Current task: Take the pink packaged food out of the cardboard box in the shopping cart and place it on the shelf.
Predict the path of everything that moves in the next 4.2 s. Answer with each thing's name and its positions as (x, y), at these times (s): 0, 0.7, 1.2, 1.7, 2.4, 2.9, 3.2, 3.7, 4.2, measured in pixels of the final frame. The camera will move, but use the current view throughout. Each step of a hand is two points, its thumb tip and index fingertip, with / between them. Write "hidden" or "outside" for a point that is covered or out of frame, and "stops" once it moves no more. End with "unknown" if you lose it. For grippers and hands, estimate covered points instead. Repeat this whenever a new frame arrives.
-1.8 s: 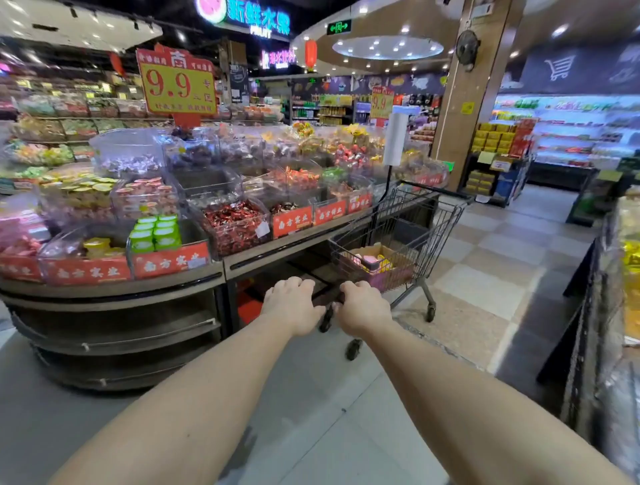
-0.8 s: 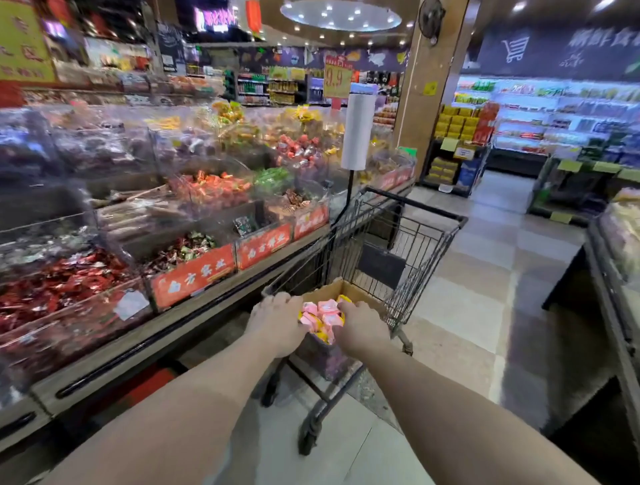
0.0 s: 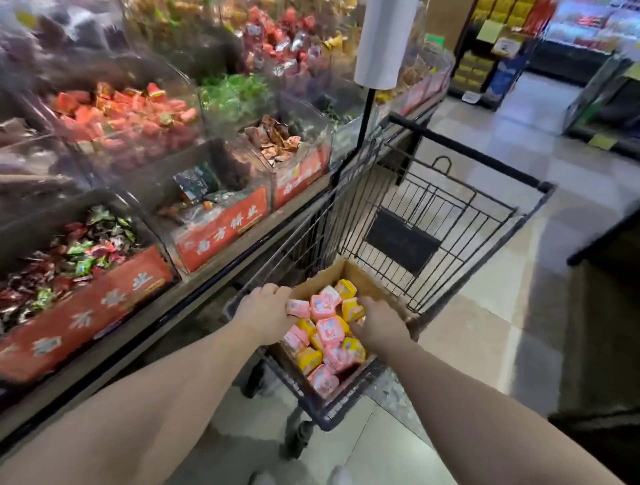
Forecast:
pink jelly cup: (331, 330) (331, 330) (328, 328) (319, 335) (304, 328) (301, 324) (288, 307) (7, 461) hidden
pink jelly cup: (338, 358) (338, 358) hidden hidden (333, 352) (333, 334) (324, 309) (93, 409) hidden
left hand: (297, 313)/(289, 290) (320, 320)/(305, 304) (312, 337)/(300, 318) (319, 340)/(317, 314) (307, 338)/(299, 314) (305, 335)/(299, 308) (294, 325)/(286, 306) outside unknown
right hand: (349, 322)/(358, 298) (340, 328)/(345, 311) (317, 333)/(342, 324) (319, 344)/(319, 318) (323, 360)/(342, 359) (330, 352)/(337, 324) (329, 332)/(326, 290) (116, 454)/(93, 361) unknown

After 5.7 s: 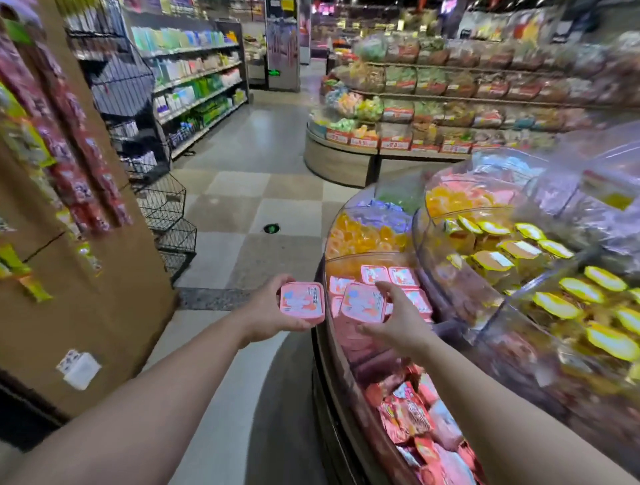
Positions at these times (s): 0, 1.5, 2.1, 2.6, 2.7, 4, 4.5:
pink jelly cup: (302, 301) (340, 274) (339, 271) (341, 275) (341, 276) hidden hidden
pink jelly cup: (363, 303) (361, 270) (350, 287) (346, 293) (344, 293) hidden hidden
left hand: (304, 331)/(293, 282) (323, 277)/(355, 271) (327, 275)/(349, 264) (329, 286)/(356, 274) (328, 287)/(356, 274) outside outside
right hand: (357, 330)/(375, 284) (337, 268)/(386, 269) (337, 291)/(363, 291) (332, 293)/(360, 300) (331, 293)/(358, 299) outside unknown

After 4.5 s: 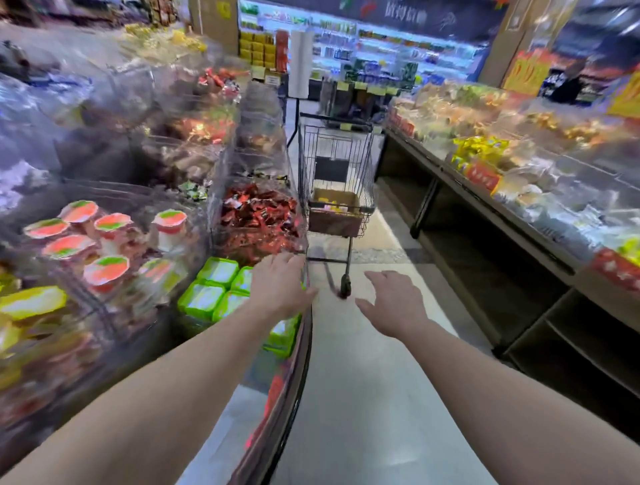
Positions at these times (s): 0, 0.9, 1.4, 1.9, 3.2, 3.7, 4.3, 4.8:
pink jelly cup: hidden (324, 205) (324, 205) (324, 205) (323, 205) (316, 214) (325, 202) (337, 187)
pink jelly cup: hidden hidden (330, 213) (330, 213) (330, 213) (328, 213) (340, 193) (351, 171)
left hand: (318, 286)/(302, 260) (369, 183)/(357, 175) (343, 163)/(334, 156) (331, 175)/(317, 171) (331, 199)/(322, 198) (327, 210)/(311, 208) (337, 196)/(325, 194) (353, 184)/(337, 176)
right hand: (358, 295)/(368, 277) (380, 185)/(382, 178) (364, 164)/(366, 157) (348, 176)/(345, 171) (333, 200)/(323, 196) (328, 212)/(330, 218) (344, 198)/(337, 193) (359, 178)/(344, 167)

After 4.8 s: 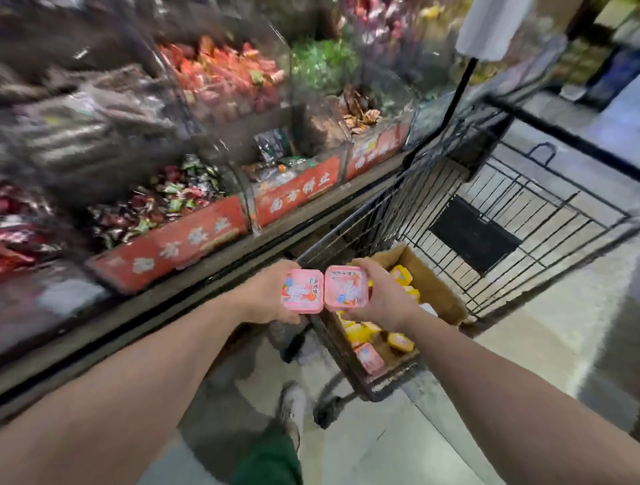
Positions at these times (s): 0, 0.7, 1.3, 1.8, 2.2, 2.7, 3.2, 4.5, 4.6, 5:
pink jelly cup: (302, 291) outside hidden hidden outside outside outside outside outside outside
pink jelly cup: (346, 287) outside hidden hidden outside outside outside outside outside outside
left hand: (299, 321)/(299, 273) outside unknown
right hand: (345, 320)/(355, 265) outside unknown

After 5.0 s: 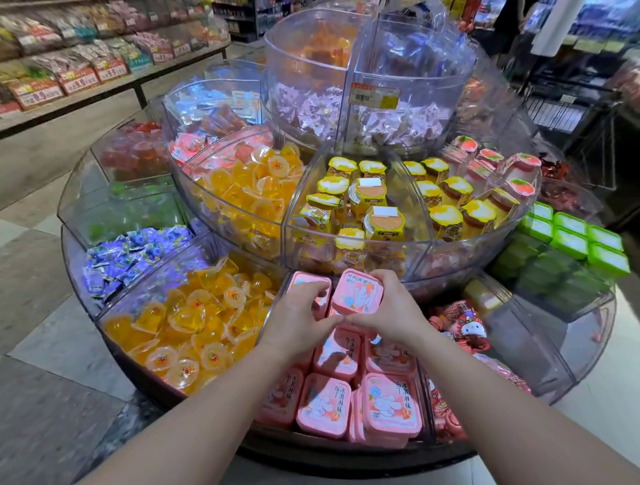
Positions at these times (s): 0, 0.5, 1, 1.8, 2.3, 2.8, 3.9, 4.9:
pink jelly cup: (357, 293) (348, 296) (351, 303) (368, 305) hidden hidden hidden hidden
left hand: (340, 316)/(328, 283) (350, 325)/(342, 291) (337, 313)/(332, 286) (522, 308)/(507, 278) outside outside (622, 138)/(612, 134) (553, 168)/(541, 165)
right hand: (344, 318)/(370, 276) (368, 293)/(366, 291) (367, 308)/(365, 317) (540, 303)/(547, 276) outside outside (636, 137)/(634, 132) (561, 170)/(556, 166)

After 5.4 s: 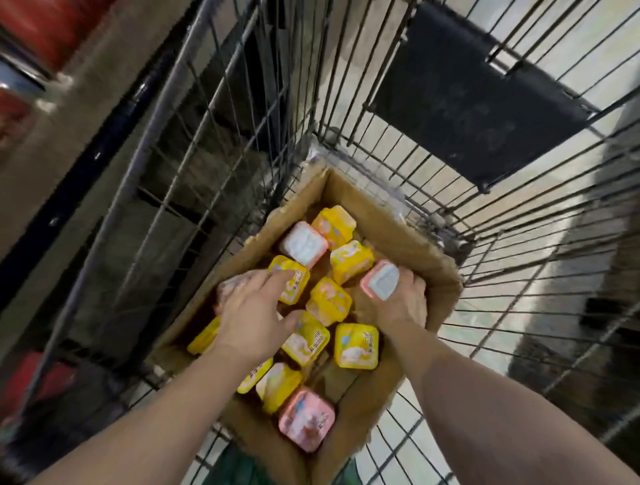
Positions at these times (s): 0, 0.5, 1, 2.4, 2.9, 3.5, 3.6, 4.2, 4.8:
pink jelly cup with white base: (381, 281) (306, 339) (223, 357) hidden hidden hidden hidden hidden hidden
left hand: (300, 314)/(289, 273) (314, 371)/(309, 293) (247, 392)/(228, 340) unknown
right hand: (363, 292)/(394, 274) (305, 362)/(310, 306) (274, 328)/(283, 274) outside unknown

